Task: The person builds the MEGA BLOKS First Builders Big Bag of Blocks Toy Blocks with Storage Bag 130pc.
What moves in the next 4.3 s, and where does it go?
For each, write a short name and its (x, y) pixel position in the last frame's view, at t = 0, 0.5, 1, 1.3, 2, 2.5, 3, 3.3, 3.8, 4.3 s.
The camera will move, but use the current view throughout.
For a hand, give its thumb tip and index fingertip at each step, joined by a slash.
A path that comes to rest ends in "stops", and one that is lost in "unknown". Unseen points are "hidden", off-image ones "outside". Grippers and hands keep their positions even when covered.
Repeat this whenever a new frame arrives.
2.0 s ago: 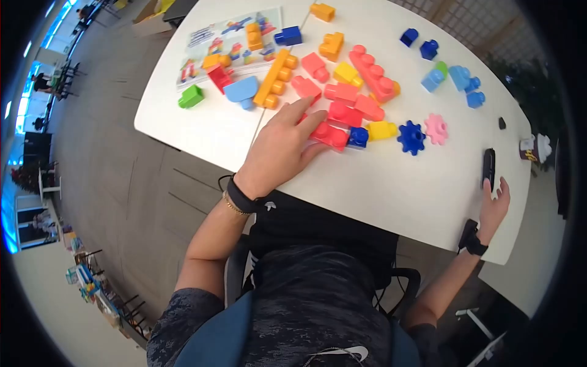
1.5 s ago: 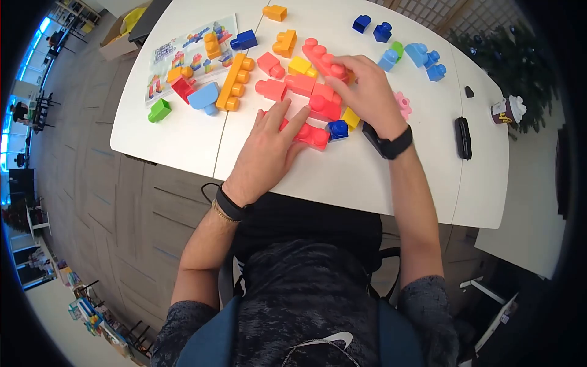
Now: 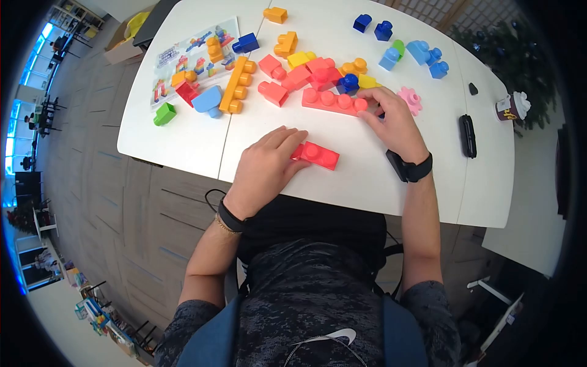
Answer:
long coral four-stud block: (335, 102) (374, 105) (359, 106) (358, 106) (395, 118) (399, 128) stops
long orange four-stud block: (238, 85) (243, 78) (242, 80) (247, 93) (301, 112) (329, 100) stops
red sloped block: (296, 151) (293, 145) (293, 145) (293, 145) (293, 145) (293, 145) (294, 146) (300, 146) (298, 147) (302, 123)
red two-stud block: (320, 156) (327, 158) (327, 158) (327, 158) (327, 158) (327, 158) (327, 158) (327, 158) (330, 148) (334, 116)
coral single-stud block: (273, 93) (273, 93) (273, 93) (273, 93) (273, 93) (321, 130) (322, 133) (366, 131) (406, 147) hidden
left hand: (304, 161)/(304, 128) (251, 99)/(243, 76) (244, 106)/(235, 78) (246, 114)/(237, 91) (279, 110)/(286, 102) (303, 99)/(308, 85) (308, 162)/(306, 129) (308, 166)/(312, 143) (296, 159)/(300, 130) (300, 135)/(296, 96)
right hand: (363, 111)/(362, 95) (391, 107)/(396, 97) (373, 117)/(378, 100) (373, 115)/(373, 100) (416, 134)/(420, 123) (339, 142)/(338, 127) (338, 137)/(329, 121) (369, 141)/(367, 131) (340, 159)/(341, 141) (376, 132)/(385, 110)

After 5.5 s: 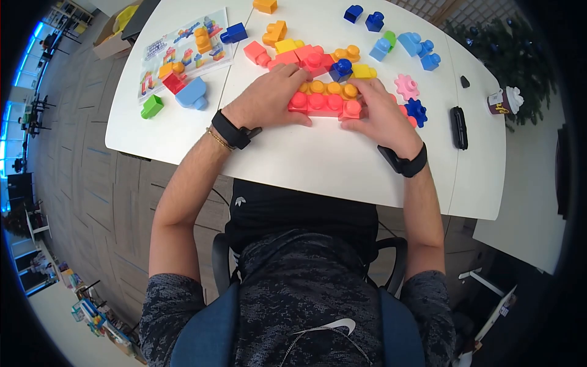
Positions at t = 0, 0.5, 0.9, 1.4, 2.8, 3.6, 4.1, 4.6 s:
long orange four-stud block: (327, 89) (327, 102) (351, 112) stops
red sloped block: (298, 102) (299, 112) (291, 125) stops
red two-stud block: (325, 105) (325, 118) (324, 127) stops
coral single-stud block: (351, 109) (351, 122) (354, 131) stops
coral single-stud block: (257, 53) (257, 53) (257, 53) (257, 53) (257, 53) (258, 42) (312, 56) (343, 93)
coral single-stud block: (284, 60) (284, 60) (284, 60) (284, 60) (295, 91) (309, 102) stops
coral single-stud block: (309, 52) (309, 52) (309, 52) (309, 52) (324, 92) (318, 99) stops
left hand: (306, 120)/(307, 77) (307, 127)/(308, 90) (303, 137)/(310, 83) (264, 53)/(254, 37) (301, 95)/(317, 63) (259, 39)/(255, 31) (314, 65)/(308, 40) (339, 103)/(344, 79)
right hand: (344, 120)/(350, 82) (340, 134)/(348, 99) (339, 137)/(354, 99) (364, 79)/(372, 68) (323, 104)/(334, 86) (343, 60)/(346, 47) (332, 57)/(329, 42) (376, 61)/(377, 50)

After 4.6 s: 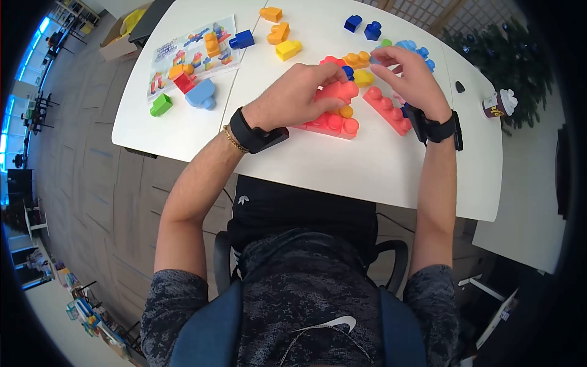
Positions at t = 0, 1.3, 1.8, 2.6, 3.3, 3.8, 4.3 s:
coral single-stud block: (343, 92) (338, 102) (324, 104) (340, 105) stops
light blue rounded axle block: (202, 95) (202, 95) (202, 95) (202, 95) (202, 95) (216, 93) (224, 99)
red axle block: (185, 83) (185, 83) (185, 83) (185, 83) (185, 83) (210, 73) (220, 73)
left hand: (339, 103)/(343, 81) (332, 119)/(331, 86) (321, 141)/(323, 95) (243, 79)/(233, 61) (202, 93)/(184, 69) (215, 99)/(204, 65) (222, 108)/(199, 64)
right hand: (373, 65)/(374, 55) (347, 121)/(348, 88) (323, 137)/(333, 103) (380, 111)/(391, 81) (396, 125)/(406, 99) (382, 106)/(392, 83) (404, 119)/(418, 95)

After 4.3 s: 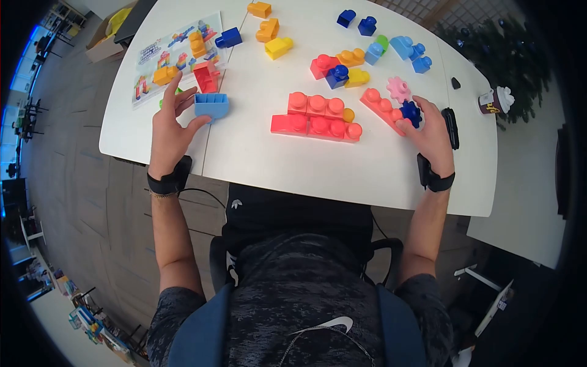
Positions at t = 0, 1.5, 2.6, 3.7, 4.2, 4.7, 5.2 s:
red sloped block: (323, 66) (323, 66) (323, 66) (323, 66) (323, 66) (317, 58) (361, 138)
coral single-stud block: (353, 132) (353, 132) (353, 132) (359, 114) (350, 113) stops
light blue rounded axle block: (212, 106) (229, 111) (226, 121) (224, 121) (221, 118) stops
left hand: (210, 115)/(184, 69) (228, 148)/(210, 88) (231, 148)/(215, 91) (231, 133)/(220, 96) (250, 136)/(235, 87) (281, 142)/(276, 91) (291, 134)/(291, 70)
right hand: (400, 120)/(415, 95) (398, 131)/(412, 108) (399, 130)/(412, 107) (363, 120)/(370, 104) (355, 104)/(351, 73) (329, 63)/(322, 52) (363, 146)/(367, 116)

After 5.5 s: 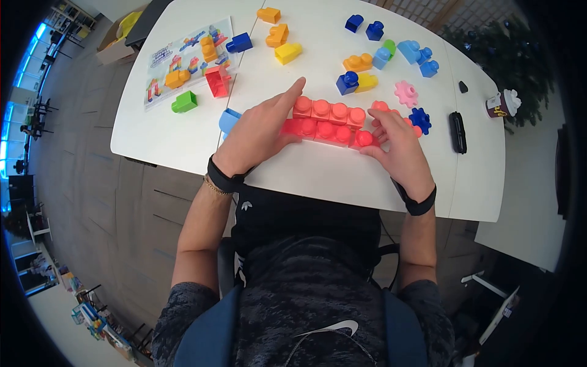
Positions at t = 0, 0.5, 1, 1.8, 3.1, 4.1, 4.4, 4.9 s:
long coral four-stud block: (394, 116) (394, 116) (394, 116) (407, 114) (343, 130) (335, 132) (341, 134) (341, 134)
light blue rounded axle block: (228, 121) (228, 121) (228, 121) (228, 121) (228, 121) (239, 131) (242, 134) (217, 122)
left hand: (296, 139)/(302, 78) (301, 139)/(315, 83) (301, 141)/(317, 89) (302, 146)/(302, 88) (346, 140)/(337, 88) (284, 137)/(272, 90) (239, 153)/(239, 115) (209, 124)/(214, 107)
right hand: (363, 147)/(369, 113) (359, 149)/(365, 113) (359, 149)/(366, 110) (417, 136)/(425, 116) (331, 138)/(339, 104) (327, 146)/(340, 106) (326, 159)/(335, 99) (423, 125)/(426, 112)

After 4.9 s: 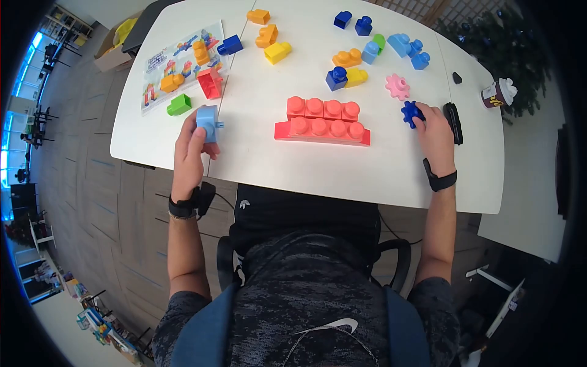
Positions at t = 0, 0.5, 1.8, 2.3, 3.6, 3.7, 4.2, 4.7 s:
orange two-stud block: (347, 58) (347, 58) (347, 58) (342, 59) (319, 114) stops
orange two-stud block: (267, 36) (267, 36) (267, 36) (267, 36) (267, 36) (269, 32) (268, 6) (356, 99)
light blue rounded axle block: (208, 123) (273, 139) (233, 119) (245, 110) (245, 110) (239, 107) (227, 108) (227, 108)
dark blue gear wheel: (412, 114) (386, 136) (407, 127) (411, 127) stops
left hand: (201, 124)/(206, 108) (237, 137)/(275, 121) (243, 131)/(224, 99) (239, 120)/(238, 86) (291, 58)/(277, 26) (280, 31)/(262, 17) (273, 11)/(259, 16) (336, 86)/(367, 105)
right hand: (416, 117)/(419, 104) (387, 149)/(395, 128) (409, 125)/(411, 111) (353, 58)/(349, 48) (336, 137)/(344, 103) (340, 133)/(349, 100) (358, 117)/(369, 88) (334, 128)/(351, 59)

